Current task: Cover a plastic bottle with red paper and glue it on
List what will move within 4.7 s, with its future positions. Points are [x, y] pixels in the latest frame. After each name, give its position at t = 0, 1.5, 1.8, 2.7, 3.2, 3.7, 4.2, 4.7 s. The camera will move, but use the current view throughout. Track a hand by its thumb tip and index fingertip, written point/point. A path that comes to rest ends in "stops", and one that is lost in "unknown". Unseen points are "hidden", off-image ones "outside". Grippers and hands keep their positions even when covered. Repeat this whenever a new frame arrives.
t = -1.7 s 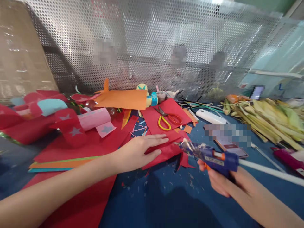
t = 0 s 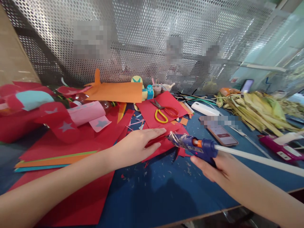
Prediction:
blue hot glue gun: [196, 146] [212, 139] [202, 144] [196, 140] [181, 143] [178, 140] [177, 139] [182, 138]
left hand: [159, 144]/[167, 132] [158, 144]/[166, 131] [158, 143]/[167, 131] [159, 145]/[168, 132] [156, 149]/[165, 132] [158, 149]/[162, 121] [154, 149]/[161, 116] [158, 147]/[161, 117]
right hand: [194, 158]/[212, 174] [205, 150]/[223, 169] [196, 155]/[216, 173] [191, 155]/[209, 167] [178, 158]/[197, 173] [175, 152]/[190, 168] [173, 152]/[193, 172] [179, 151]/[196, 166]

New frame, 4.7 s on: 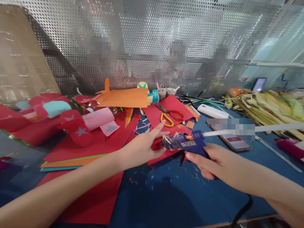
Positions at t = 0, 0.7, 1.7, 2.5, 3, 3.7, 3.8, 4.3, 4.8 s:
blue hot glue gun: [188, 142] hidden [214, 149] stops
left hand: [164, 150]/[166, 120] [165, 148]/[171, 131] [164, 146]/[171, 133] [165, 147]/[174, 134] [164, 147]/[175, 138] [165, 146]/[174, 142] [165, 146]/[173, 142] [164, 147]/[167, 142] [152, 153]/[151, 139]

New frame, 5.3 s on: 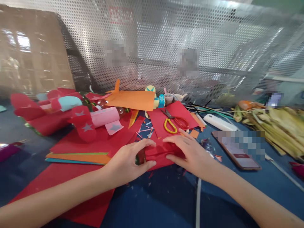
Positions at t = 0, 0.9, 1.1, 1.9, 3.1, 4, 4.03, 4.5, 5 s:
plastic bottle wrapped in red paper: [161, 152] [160, 154] [160, 153] [163, 151] [171, 154] [159, 136] [159, 137] [171, 157] [180, 143]
left hand: [153, 161]/[154, 147] [154, 163]/[156, 159] [154, 164]/[154, 162] [148, 166]/[150, 164] [146, 165]/[148, 144] [160, 125]/[166, 133] [160, 125]/[168, 135] [173, 154]/[173, 141] [178, 167]/[172, 141]
right hand: [167, 156]/[163, 144] [169, 156]/[164, 157] [171, 158]/[164, 157] [179, 154]/[170, 153] [184, 160]/[175, 138] [183, 139]/[172, 140] [183, 139]/[173, 138] [185, 144]/[178, 132] [193, 131]/[184, 127]

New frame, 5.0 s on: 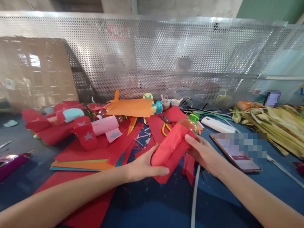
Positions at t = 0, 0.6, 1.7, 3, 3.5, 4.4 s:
plastic bottle wrapped in red paper: [174, 148] [176, 148] [176, 136] [176, 136] [176, 135] [171, 138]
left hand: [171, 171]/[169, 146] [171, 172]/[167, 146] [152, 138]/[153, 136] [151, 142]/[151, 134] [155, 145]/[151, 134] [160, 150]/[154, 136]
right hand: [184, 135]/[177, 131] [177, 144]/[175, 134] [187, 132]/[184, 125] [191, 126]/[184, 125] [188, 132]/[184, 123] [186, 137]/[182, 124]

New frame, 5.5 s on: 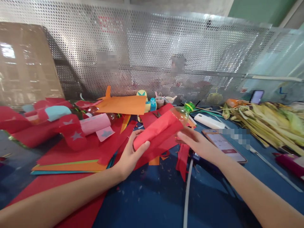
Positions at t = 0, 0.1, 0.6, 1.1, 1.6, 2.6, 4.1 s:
blue hot glue gun: [202, 160] [202, 160] [201, 153] [202, 149] [202, 148] [201, 151] [201, 151]
plastic bottle wrapped in red paper: [161, 130] [158, 129] [152, 127] [154, 129] stops
red paper scraps: [182, 159] [182, 159] [182, 159] [182, 159] [182, 159] [181, 148] [182, 165]
left hand: [148, 139]/[144, 133] [145, 137]/[141, 132] stops
right hand: [177, 136]/[172, 130] [180, 139]/[179, 138] [210, 163]/[204, 156] [212, 156]/[202, 148] [204, 153]/[198, 140] [185, 139]/[182, 137] [186, 157]/[179, 152]

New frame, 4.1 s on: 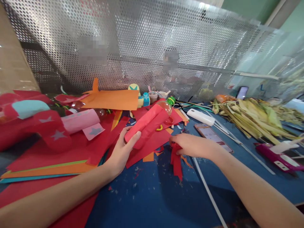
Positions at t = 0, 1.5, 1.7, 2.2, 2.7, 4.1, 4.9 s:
plastic bottle wrapped in red paper: [149, 125] [147, 125] [151, 127] [187, 113] [167, 175] [153, 181] [150, 168]
red paper scraps: [176, 160] [180, 112] hidden hidden hidden hidden hidden
rectangular red paper strip: [151, 145] [151, 145] [151, 145] [151, 145] [146, 148] [165, 121] [190, 116]
left hand: [139, 132]/[134, 129] [138, 132]/[135, 130] [145, 137]/[138, 130] [125, 136]/[127, 134] [131, 169]/[135, 148] [130, 187]/[136, 145] [134, 216]/[148, 170]
right hand: [180, 152]/[173, 147] [181, 99]/[178, 102] [177, 107]/[170, 109] [205, 102]/[191, 108] [169, 136]/[169, 131] [177, 124]/[178, 119] [186, 121]/[189, 118]

